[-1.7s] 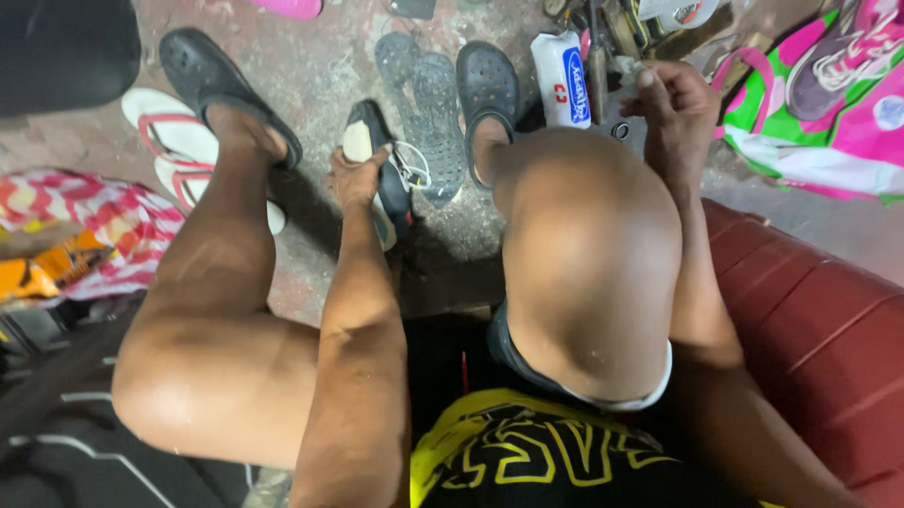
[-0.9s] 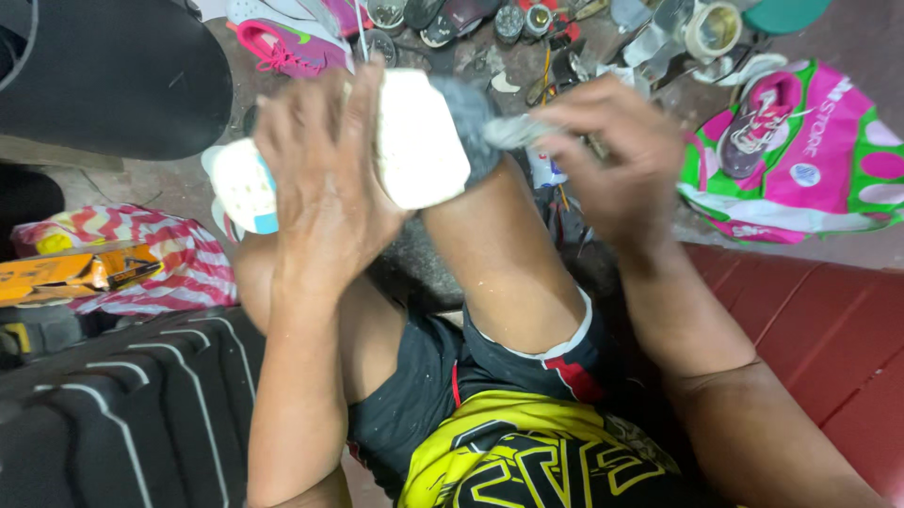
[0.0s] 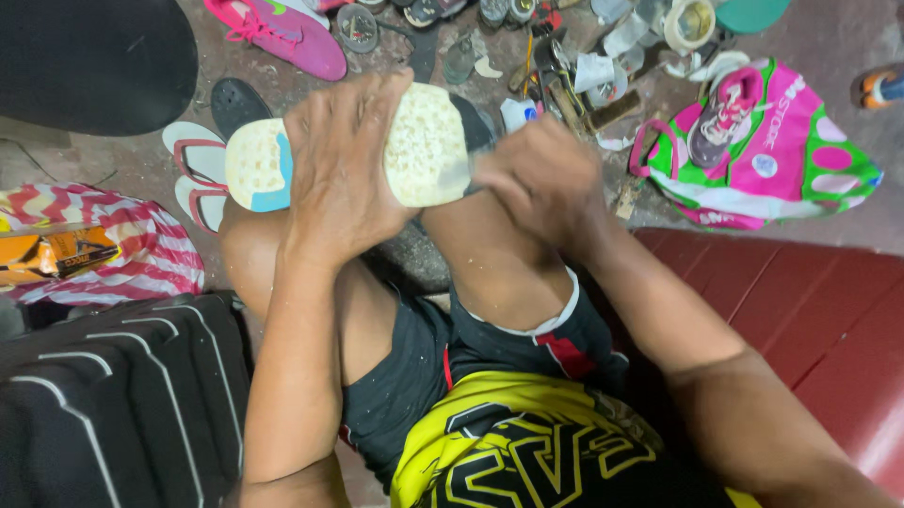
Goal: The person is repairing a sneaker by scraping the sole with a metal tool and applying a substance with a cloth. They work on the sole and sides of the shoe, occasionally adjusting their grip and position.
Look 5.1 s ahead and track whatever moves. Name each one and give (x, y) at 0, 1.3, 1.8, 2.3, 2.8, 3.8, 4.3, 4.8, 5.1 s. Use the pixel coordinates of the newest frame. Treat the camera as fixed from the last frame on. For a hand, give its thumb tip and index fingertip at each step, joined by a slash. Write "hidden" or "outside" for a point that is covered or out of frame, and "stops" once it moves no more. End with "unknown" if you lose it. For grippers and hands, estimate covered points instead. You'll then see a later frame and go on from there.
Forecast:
black sneaker with cream and blue sole: (360, 150) (347, 157) (346, 155) (331, 157) (333, 172) (385, 146) (406, 147) (362, 163) (357, 161)
small gray cloth scrap: (460, 172) (448, 152) (408, 183) (356, 192) (401, 187) (485, 177) (483, 156) (453, 110) (405, 140)
left hand: (430, 177)/(401, 70) (430, 221)/(364, 61) (374, 212)/(347, 84) (378, 206)/(332, 91) (372, 217)/(307, 78) (446, 202)/(425, 79) (449, 199)/(419, 77) (413, 213)/(342, 108) (411, 207)/(339, 106)
right hand: (475, 170)/(488, 155) (461, 162)/(472, 152) (435, 203)/(436, 192) (380, 207)/(373, 189) (362, 99)/(355, 87) (501, 177)/(503, 171) (494, 169)/(496, 161) (478, 123)/(477, 118) (425, 158)/(426, 150)

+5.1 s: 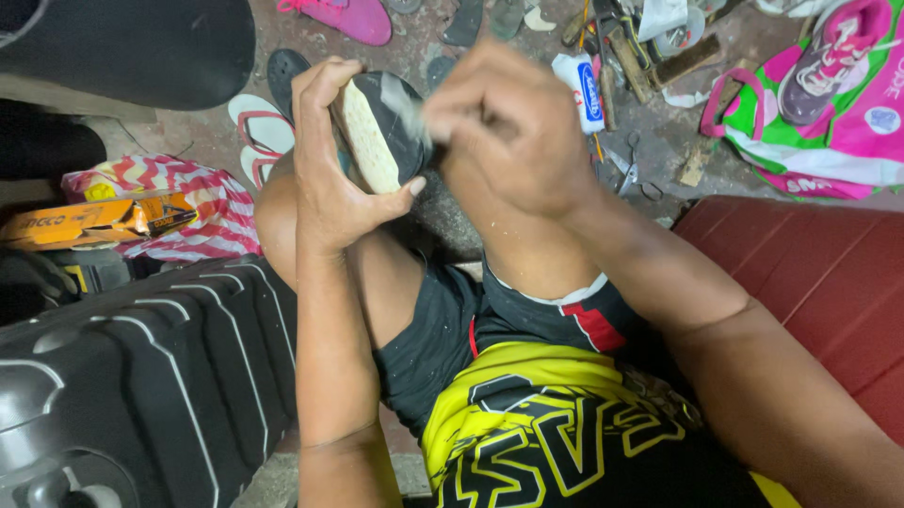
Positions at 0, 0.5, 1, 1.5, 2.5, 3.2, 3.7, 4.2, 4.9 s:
black sneaker with cream and blue sole: (370, 133) (380, 123) (424, 106) (450, 93) (426, 104) (408, 119) (402, 121) stops
metal scissors: (634, 167) (641, 163) (643, 162) (636, 167) (694, 48) (554, 16) (579, 26) (601, 31) (591, 74)
left hand: (427, 180)/(349, 76) (424, 187)/(347, 85) (473, 163)/(406, 39) (483, 177)/(459, 23) (509, 192)/(466, 8) (499, 200)/(425, 3) (501, 198)/(429, 6) (501, 200)/(438, 17) (503, 198)/(435, 21)

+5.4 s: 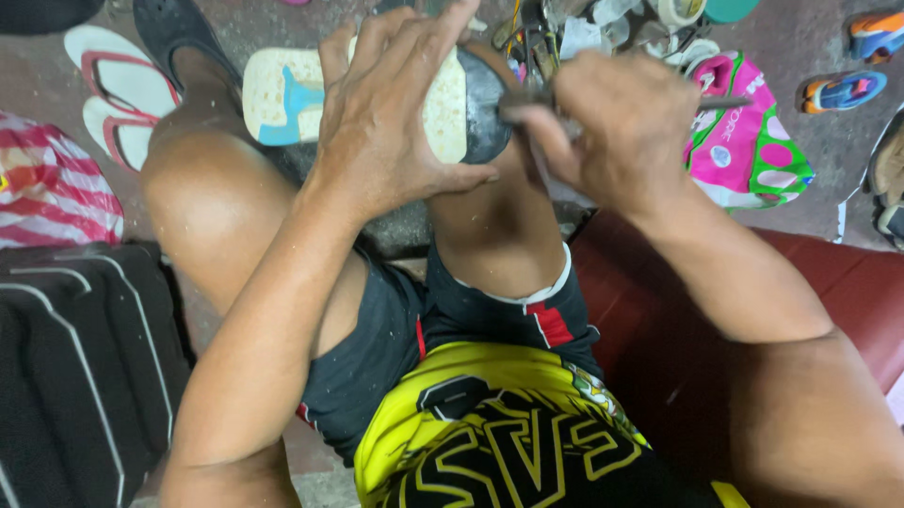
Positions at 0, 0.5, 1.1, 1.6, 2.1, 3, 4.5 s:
black sneaker with cream and blue sole: (381, 102) (381, 109) (381, 112) (374, 112) (382, 116) (394, 120) (373, 118)
metal scissors: (607, 103) (591, 119) (605, 121) (597, 142) (591, 159) (590, 147) (602, 104)
left hand: (481, 177)/outside (487, 177)/(460, 5) (486, 171)/(455, 18) (482, 175)/(451, 23) (458, 168)/(428, 34) (479, 171)/(423, 33) (459, 194)/(440, 35)
right hand: (512, 121)/(565, 115) (519, 122)/(560, 119) (524, 135)/(562, 134) (510, 156)/(556, 152) (514, 152)/(556, 148) (507, 148)/(542, 150) (529, 119)/(568, 117)

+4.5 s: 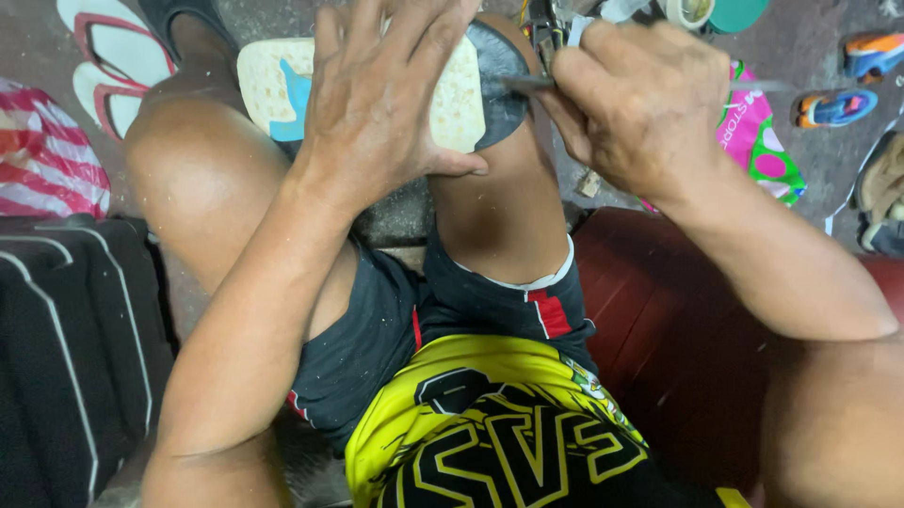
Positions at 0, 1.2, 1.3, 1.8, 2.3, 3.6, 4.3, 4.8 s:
black sneaker with cream and blue sole: (384, 87) (406, 72) (412, 71) (406, 69) (413, 75) (418, 64) (433, 61) (434, 59)
metal scissors: (621, 85) (601, 82) (604, 54) (578, 70) (584, 84) (550, 78) (541, 74) (542, 74)
left hand: (467, 175)/(460, 0) (477, 154)/(468, 12) (484, 156)/(476, 10) (476, 150)/outside (470, 132)/(466, 17) (459, 107)/(426, 14) (460, 104)/(440, 14) (463, 111)/(439, 18)
right hand: (545, 98)/(586, 97) (527, 93)/(570, 79) (529, 87)/(574, 66) (531, 97)/(576, 75) (518, 100)/(555, 97) (482, 79)/(524, 68) (484, 67)/(517, 59) (500, 75)/(516, 58)

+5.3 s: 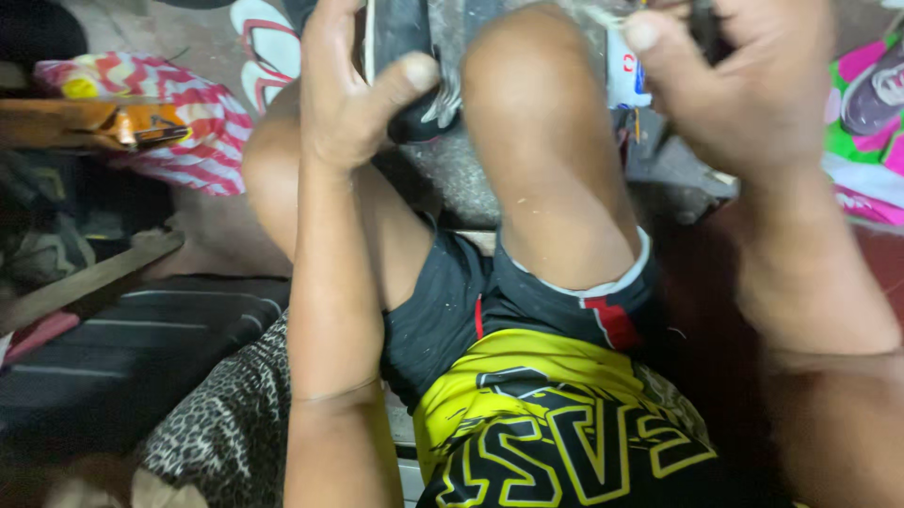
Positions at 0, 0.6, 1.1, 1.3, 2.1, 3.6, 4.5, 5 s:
black sneaker with cream and blue sole: (404, 56) (409, 161) (423, 179) (434, 186) (452, 177) (477, 107) (540, 130) (525, 133)
metal scissors: (698, 28) (435, 117) (446, 110) (458, 115) (482, 106) (596, 47) outside outside
left hand: (431, 77)/outside (255, 73)/(363, 11) (318, 98)/(389, 35) (331, 92)/(402, 46) (376, 143)/(411, 45) (481, 148)/(399, 37) (542, 127)/(478, 11) (519, 130)/(468, 17)
right hand: (621, 45)/(652, 51) (355, 137)/(379, 92) (387, 138)/(392, 109) (397, 140)/(415, 115) (423, 142)/(449, 123) (527, 61)/(543, 49) outside (573, 7)/outside

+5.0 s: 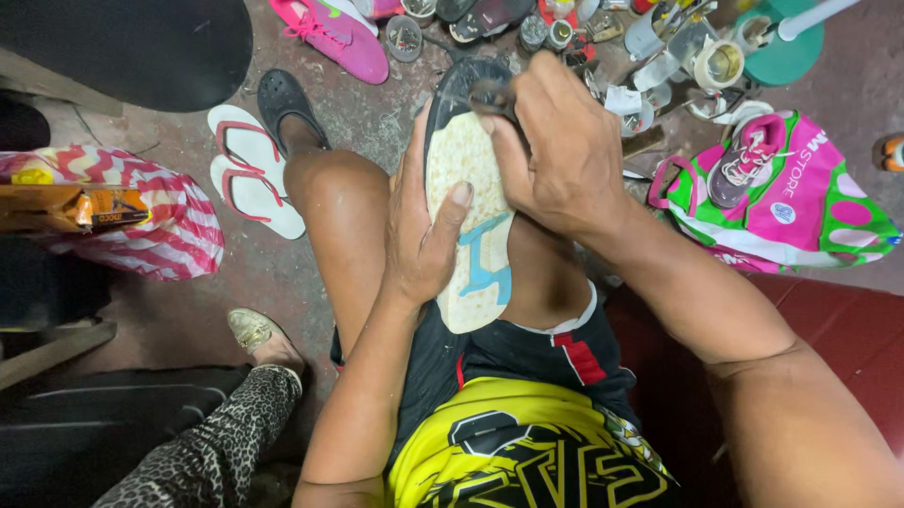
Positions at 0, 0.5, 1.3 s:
black sneaker with cream and blue sole: (472, 195) (461, 196) (448, 194)
metal scissors: (508, 99) (482, 145) (571, 66)
left hand: (467, 190)/(426, 116) (423, 198)/(418, 105) (409, 177)/(410, 114)
right hand: (499, 110)/(528, 102) (478, 147)/(493, 132) (557, 107)/(562, 93)

